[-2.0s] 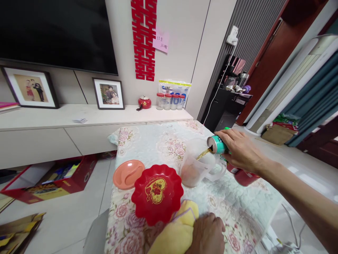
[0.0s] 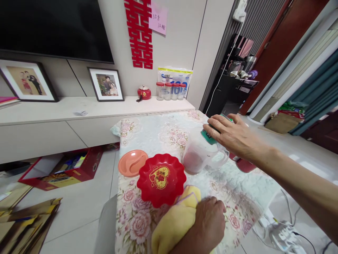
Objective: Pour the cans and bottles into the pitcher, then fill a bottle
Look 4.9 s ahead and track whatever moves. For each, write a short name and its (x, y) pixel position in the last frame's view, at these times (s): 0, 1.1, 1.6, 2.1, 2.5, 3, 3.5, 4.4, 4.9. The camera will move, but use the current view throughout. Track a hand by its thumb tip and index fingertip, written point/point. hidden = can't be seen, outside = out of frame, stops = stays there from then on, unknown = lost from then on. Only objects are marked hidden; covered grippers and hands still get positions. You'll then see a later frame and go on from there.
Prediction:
teal green drink can: (211, 134) (210, 128) (254, 148) (225, 212) (189, 189) (150, 144) (152, 146) stops
red can with silver top: (246, 165) (246, 165) (246, 165) (246, 165) (246, 165) (246, 165) (246, 165) (252, 161) (251, 160)
left hand: (220, 218)/(226, 215) (220, 217)/(226, 215) (217, 209)/(224, 201) (234, 243)/(216, 187) (196, 200)/(187, 171) (153, 146)/(148, 137) (157, 147)/(150, 136) (198, 200)/(204, 187) (199, 203)/(204, 189)
right hand: (217, 129)/(206, 126) (217, 130)/(205, 121) (242, 162)/(244, 135) (224, 225)/(219, 187) (213, 214)/(214, 182) (225, 201)/(226, 188) (238, 194)/(239, 186) (247, 159)/(250, 158) (239, 163)/(245, 158)

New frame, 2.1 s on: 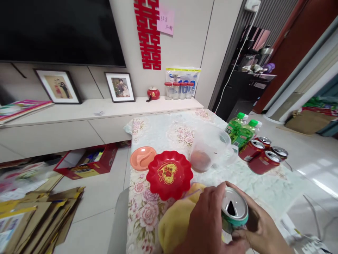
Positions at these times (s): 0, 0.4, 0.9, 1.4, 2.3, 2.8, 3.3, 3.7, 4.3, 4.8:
teal green drink can: (233, 210) (195, 185) (159, 141) (160, 143) stops
red can with silver top: (264, 162) (264, 162) (264, 162) (264, 162) (266, 161) (262, 159) (251, 133) (237, 130) (234, 128) (234, 127)
left hand: (240, 241)/(223, 184) (201, 195)/(192, 166) (161, 143)/(157, 134) (165, 144)/(158, 133) (205, 197)/(211, 185) (205, 200)/(211, 187) (205, 201)/(213, 187) stops
right hand: (231, 223)/(227, 185) (220, 211)/(221, 180) (233, 200)/(235, 188) (248, 194)/(249, 187) (260, 159)/(264, 159) (249, 162)/(257, 158) (248, 142)/(249, 124) (245, 136)/(235, 120) (245, 131)/(234, 119) (247, 128)/(232, 117)

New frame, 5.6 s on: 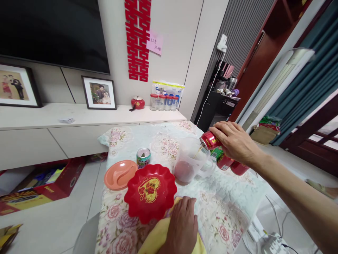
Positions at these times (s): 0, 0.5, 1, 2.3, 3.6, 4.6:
red can with silver top: (211, 140) (207, 141) (201, 146) (190, 205) (161, 154) (160, 155)
red can with black rim: (239, 169) (239, 169) (239, 169) (239, 169) (244, 166) (232, 151)
left hand: (190, 217)/(197, 202) (191, 218)/(197, 202) (190, 218)/(198, 202) (193, 214)/(179, 176) (163, 155)/(162, 143) (190, 218)/(198, 200)
right hand: (221, 138)/(209, 131) (214, 139)/(205, 133) (213, 140)/(200, 137) (210, 241)/(202, 200) (236, 167)/(242, 160) (228, 158)/(230, 142)

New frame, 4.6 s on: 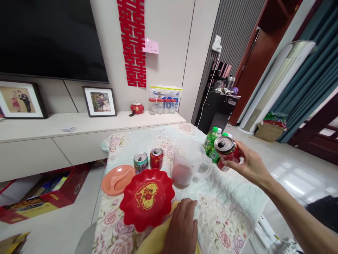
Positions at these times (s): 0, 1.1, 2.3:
red can with black rim: (227, 150) (207, 142) (209, 137)
right hand: (223, 158)/(226, 141) (214, 146)/(204, 135) (217, 135)/(204, 129)

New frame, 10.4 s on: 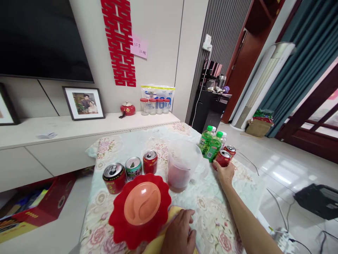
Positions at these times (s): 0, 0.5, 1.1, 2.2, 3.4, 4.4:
red can with silver top: (222, 159) (220, 147) (205, 141) (204, 136) (196, 139) (193, 144)
right hand: (219, 157)/(222, 157) (214, 156)/(219, 143) (209, 147)/(205, 134) (212, 136)/(203, 128) (205, 134)/(195, 129) (204, 143)/(190, 136)

